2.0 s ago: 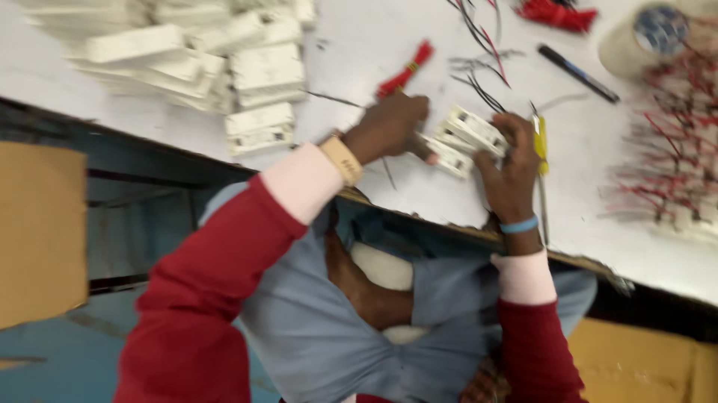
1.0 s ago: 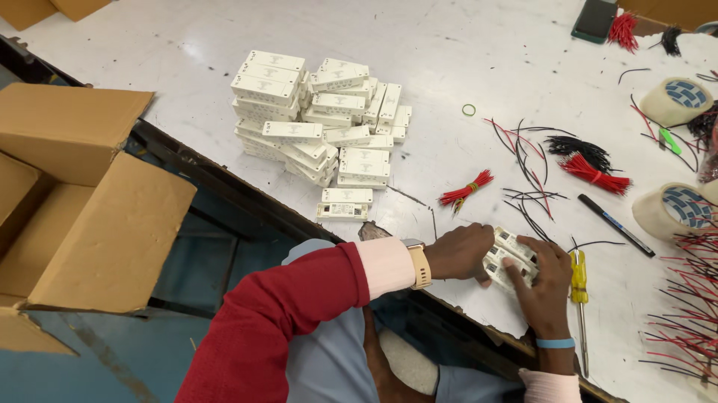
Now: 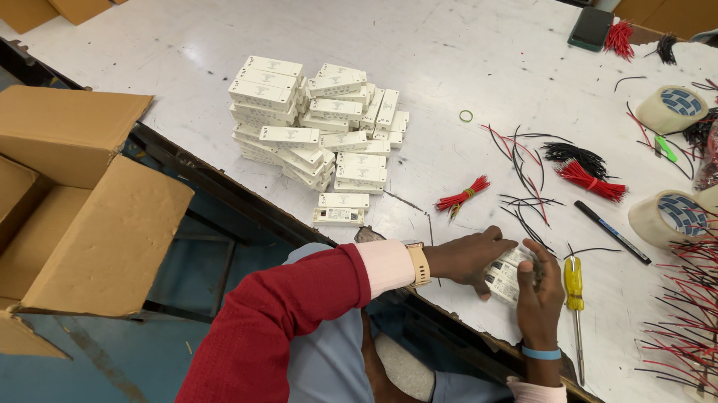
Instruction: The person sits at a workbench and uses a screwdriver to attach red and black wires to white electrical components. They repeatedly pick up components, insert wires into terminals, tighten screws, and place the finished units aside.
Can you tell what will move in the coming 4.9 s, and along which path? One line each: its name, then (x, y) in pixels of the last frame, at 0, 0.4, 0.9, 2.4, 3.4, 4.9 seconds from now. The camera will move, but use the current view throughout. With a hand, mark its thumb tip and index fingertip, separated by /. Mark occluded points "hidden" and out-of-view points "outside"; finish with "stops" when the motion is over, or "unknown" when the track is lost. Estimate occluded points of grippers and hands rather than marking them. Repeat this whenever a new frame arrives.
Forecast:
short black wire: hidden hidden hidden (526, 190) (525, 206) (530, 219)
left hand: (481, 300)/(516, 244) (481, 300)/(514, 242) (478, 290)/(506, 239) (518, 195)/(522, 183) (522, 199)/(526, 168) (531, 228)/(530, 227)
right hand: (523, 260)/(527, 243) (520, 261)/(532, 241) (515, 258)/(524, 238) (525, 202)/(524, 201) (527, 208)/(512, 212) (526, 222)/(541, 199)

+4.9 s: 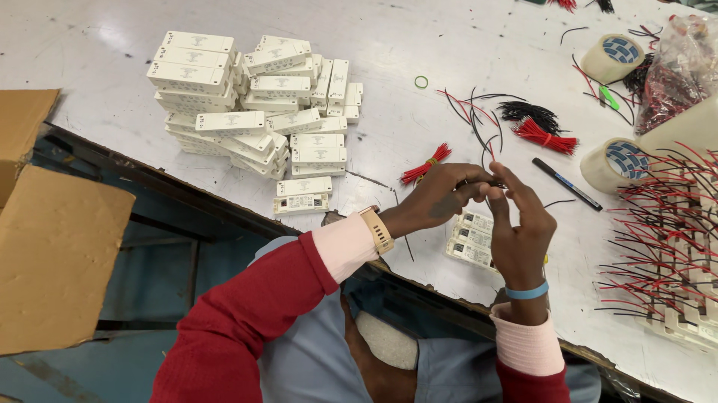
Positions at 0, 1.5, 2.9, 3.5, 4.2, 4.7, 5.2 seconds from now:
yellow-handled screwdriver: (545, 263) (550, 222) (500, 187) (501, 192) (506, 210) (504, 208) (494, 206)
short black wire: (491, 182) (452, 197) (450, 204) (446, 206) hidden hidden hidden
left hand: (493, 192)/(492, 190) (447, 209)/(444, 204) (450, 218)/(446, 214) (451, 219)/(450, 212) (445, 229)/(441, 227) (443, 233)/(438, 230) (447, 237)/(442, 234)
right hand: (486, 187)/(499, 161) (549, 201)/(555, 200) (532, 149)/(524, 178) (544, 155)/(527, 184) (554, 168)/(534, 207) (536, 176)/(526, 205) (510, 171)/(505, 200)

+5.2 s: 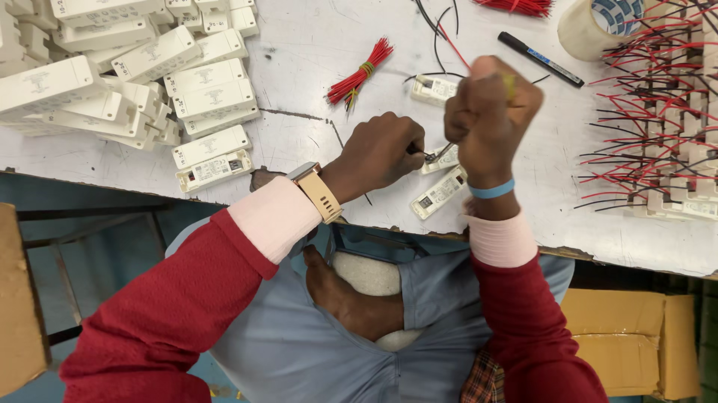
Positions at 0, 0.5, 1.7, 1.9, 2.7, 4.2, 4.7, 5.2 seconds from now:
yellow-handled screwdriver: (471, 121) (491, 129) (491, 134) (493, 131) (522, 203) (488, 181) (494, 182) (596, 197)
short black wire: (420, 153) (420, 152) (420, 154) (421, 154) hidden (376, 131) stops
short black wire: hidden hidden hidden hidden (425, 157) (415, 190) (416, 190) (411, 176)
left hand: (418, 160)/(412, 156) (416, 158)/(411, 155) (419, 160)/(414, 158) (423, 162)/(415, 159) (422, 161)/(420, 152) (418, 197)/(412, 192) (419, 196)/(411, 193) (421, 181)/(416, 179)
right hand: (491, 68)/(484, 108) (536, 76)/(520, 129) (527, 84)/(519, 128) (530, 81)/(527, 128) (590, 172)/(553, 207) (530, 150)/(523, 193) (540, 148)/(525, 191) (572, 168)/(555, 201)

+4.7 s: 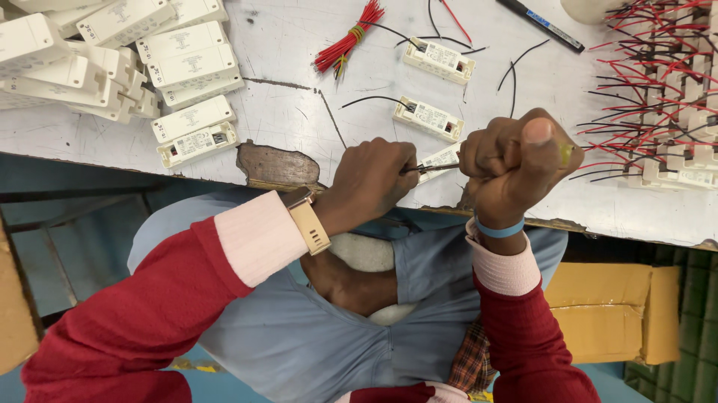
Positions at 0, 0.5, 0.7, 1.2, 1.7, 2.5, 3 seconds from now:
white rectangular electrical module: (438, 60) (438, 60) (438, 60) (434, 87) (403, 103) (415, 100) (415, 100)
white rectangular electrical module: (429, 119) (429, 119) (429, 119) (426, 107) (408, 118) (414, 122) (414, 122)
white rectangular electrical module: (438, 163) (442, 162) (425, 171) (419, 128) (411, 140) stops
white rectangular electrical module: (197, 144) (197, 144) (197, 144) (202, 149) (206, 153) (272, 176) (409, 181)
yellow-handled screwdriver: (494, 160) (603, 177) (472, 184) (480, 128) (468, 129) (467, 230) (468, 194)
short black wire: (409, 169) (404, 153) (357, 161) (357, 161) (357, 161) (357, 161) hidden
left hand: (414, 176)/(406, 172) (416, 160)/(411, 157) (425, 122)/(417, 122) (297, 18)/(291, 17) (207, 174)/(194, 132) (291, 180)/(266, 127) (381, 156)/(372, 146)
right hand: (547, 123)/(527, 170) (580, 145)/(558, 181) (430, 180)/(441, 155) (415, 138)/(443, 69) (417, 149)/(411, 90) (402, 231)/(406, 208) (436, 197)/(432, 172)

